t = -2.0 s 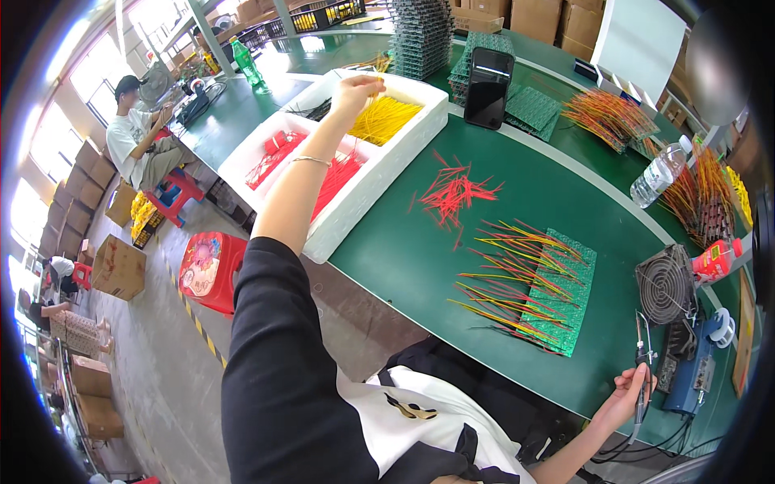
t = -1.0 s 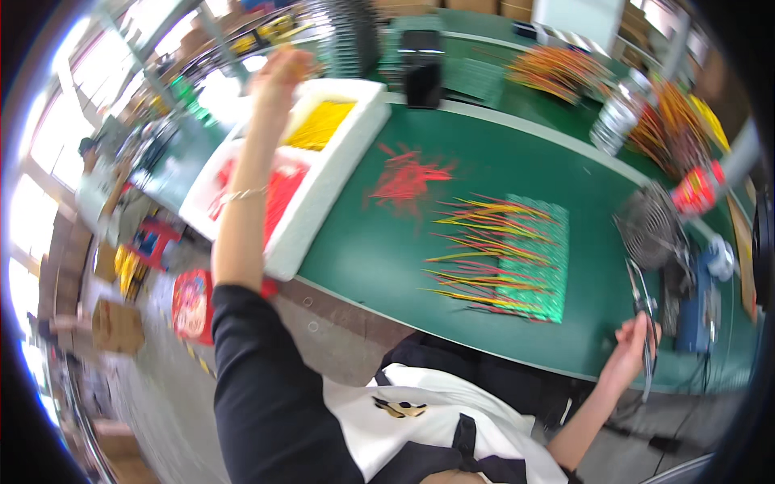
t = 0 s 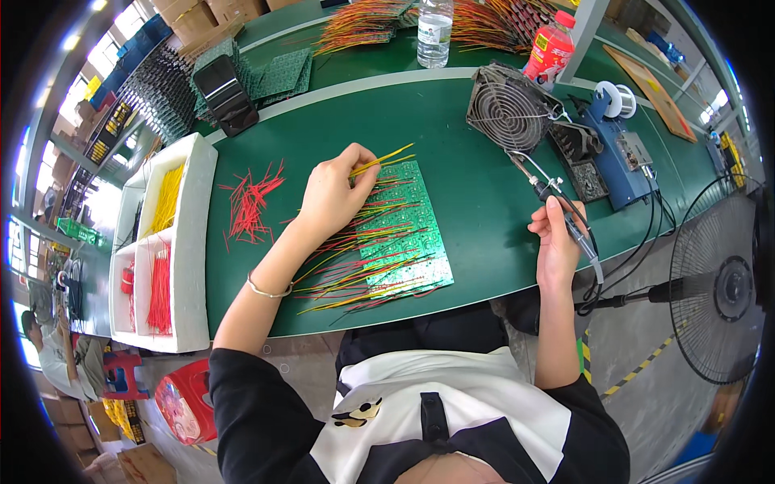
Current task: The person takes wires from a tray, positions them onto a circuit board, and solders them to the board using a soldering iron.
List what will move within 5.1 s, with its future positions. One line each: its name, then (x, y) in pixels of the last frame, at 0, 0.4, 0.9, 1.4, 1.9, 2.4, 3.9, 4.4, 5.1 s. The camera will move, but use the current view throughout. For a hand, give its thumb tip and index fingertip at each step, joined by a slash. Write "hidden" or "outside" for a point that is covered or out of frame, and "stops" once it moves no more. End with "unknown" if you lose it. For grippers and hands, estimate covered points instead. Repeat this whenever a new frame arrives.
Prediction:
soldering iron with solder feeder: (551, 196) (538, 187) (504, 179) (484, 194) (478, 197) (477, 196) (525, 203) (512, 211) (508, 207)
small bunch of yellow wires: (375, 162) (379, 167) (383, 182) (388, 186) (386, 184) (385, 182) (405, 188) stops
left hand: (377, 170)/(369, 166) (380, 172)/(374, 168) (380, 188)/(378, 182) (380, 188)/(382, 181) (380, 186)/(380, 183) (380, 188)/(378, 183) (405, 199)/(396, 193) (406, 202)/(403, 192) (396, 190)/(397, 183)
right hand: (554, 199)/(553, 204) (539, 190)/(541, 192) (513, 185)/(517, 189) (497, 196)/(505, 202) (491, 200)/(499, 205) (491, 198)/(497, 203) (536, 210)/(536, 216) (522, 220)/(526, 223) (517, 214)/(521, 218)

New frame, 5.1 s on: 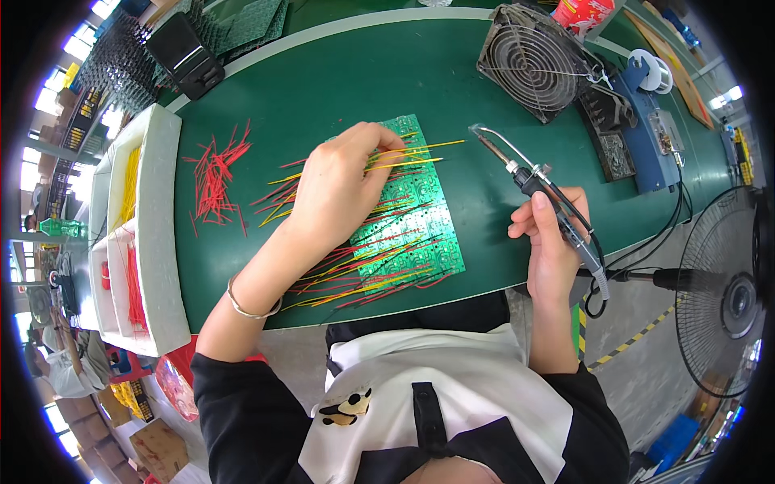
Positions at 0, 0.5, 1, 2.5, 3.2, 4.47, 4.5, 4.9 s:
soldering iron with solder feeder: (529, 183) (522, 190) (518, 195) (575, 188) (558, 190) (517, 233) stops
small bunch of yellow wires: (402, 156) (407, 160) (406, 163) (408, 161) (379, 206) (377, 222) stops
left hand: (389, 153)/(391, 144) (397, 165)/(395, 157) (392, 168)/(394, 159) (391, 167)/(396, 161) (369, 208)/(373, 200) (383, 212)/(387, 205) stops
right hand: (541, 194)/(544, 197) (535, 200)/(541, 206) (538, 201)/(539, 210) (595, 199)/(588, 205) (571, 202)/(571, 206) (531, 243)/(541, 244) stops

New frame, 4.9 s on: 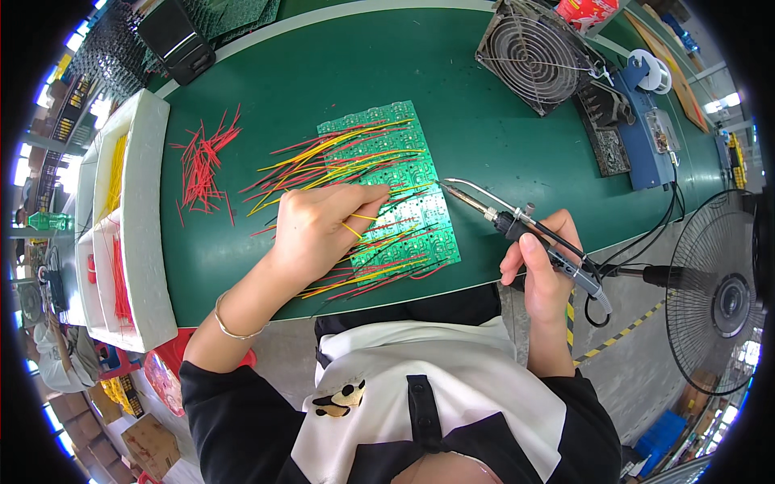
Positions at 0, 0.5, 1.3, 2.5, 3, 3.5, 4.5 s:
soldering iron with solder feeder: (511, 225) (565, 206) (566, 179) (523, 177) (514, 194) (505, 197) (519, 191)
green circuit board panel with wires: (392, 190) (392, 190) (388, 170) (381, 139) stops
small bunch of yellow wires: (371, 209) (368, 208) (326, 217) (403, 163) stops
left hand: (376, 201)/(380, 194) (376, 201)/(379, 191) (405, 259)/(390, 233) (390, 172)/(399, 166) stops
right hand: (525, 235)/(534, 239) (583, 216)/(577, 220) (581, 188)/(578, 192) (538, 190)/(541, 195) (533, 200)/(540, 205) (523, 203)/(531, 207) (539, 195)/(543, 204)

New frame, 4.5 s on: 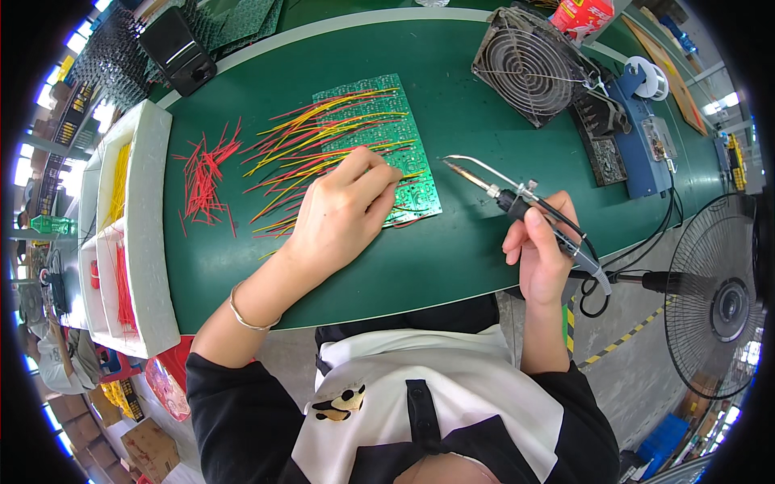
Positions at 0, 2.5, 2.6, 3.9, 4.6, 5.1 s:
soldering iron with solder feeder: (513, 204) hidden (509, 242) (586, 178) (580, 173) (585, 171)
small bunch of yellow wires: (402, 178) hidden (416, 203) hidden hidden hidden
small bunch of red wires: hidden hidden hidden hidden (125, 261) (101, 271)

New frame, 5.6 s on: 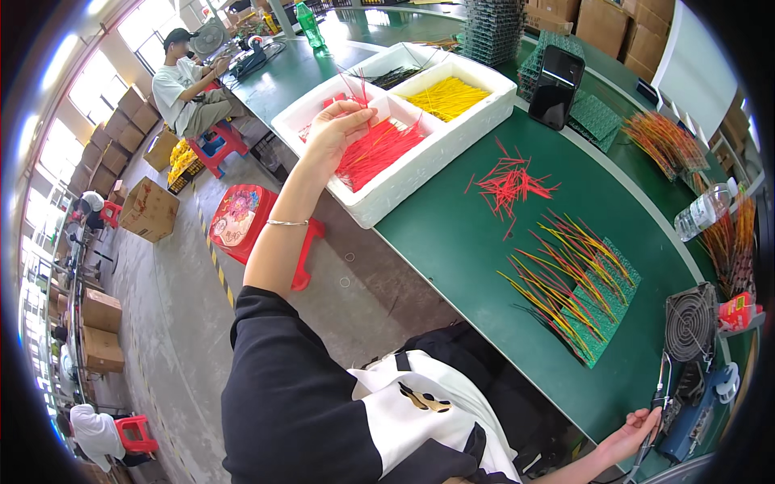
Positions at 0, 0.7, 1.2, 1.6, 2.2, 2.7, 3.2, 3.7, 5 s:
soldering iron with solder feeder: (659, 403) (659, 404) (657, 404) (653, 400) (653, 402) (658, 382) (662, 366) (653, 362) (648, 362)
small bunch of red wires: (366, 111) (369, 110) (403, 132) (355, 108) (618, 245) (611, 286) (604, 291) (595, 298) (589, 304)
left hand: (367, 111)/(363, 108) (371, 115)/(375, 111) (394, 146)/(391, 143) (360, 111)/(359, 107) (611, 253)/(609, 247) (611, 288)/(616, 286) (608, 285)/(612, 284) stops
right hand: (659, 410)/(652, 412) (658, 412)/(652, 411) (657, 413)/(649, 417) (653, 408)/(647, 412) (654, 407)/(648, 410) (659, 388)/(653, 392) (664, 372)/(658, 377) (657, 369)/(651, 376) (654, 371)/(648, 377)

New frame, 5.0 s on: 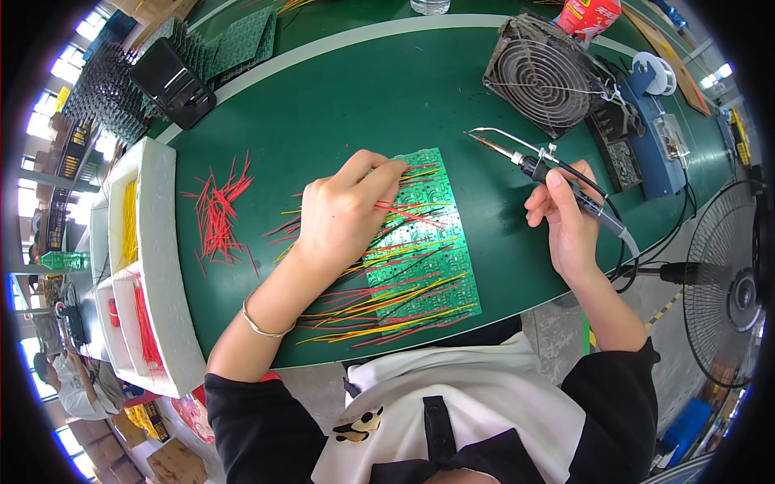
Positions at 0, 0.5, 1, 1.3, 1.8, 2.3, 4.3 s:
soldering iron with solder feeder: (536, 169) (521, 185) (518, 191) (527, 185) (578, 185) (588, 190) (524, 224)
small bunch of red wires: (394, 211) (398, 214) (398, 213) (398, 213) (397, 148) (385, 156) (417, 197)
left hand: (390, 176)/(395, 169) (388, 179)/(397, 170) (390, 179)/(398, 170) (390, 179)/(398, 170) (382, 168)/(378, 149) (389, 187)/(384, 179) (404, 204)/(408, 197)
right hand: (555, 172)/(554, 181) (541, 188)/(545, 194) (534, 196)/(542, 200) (546, 191)/(550, 195) (595, 192)/(588, 199) (604, 198)/(593, 202) (541, 230)/(546, 232)

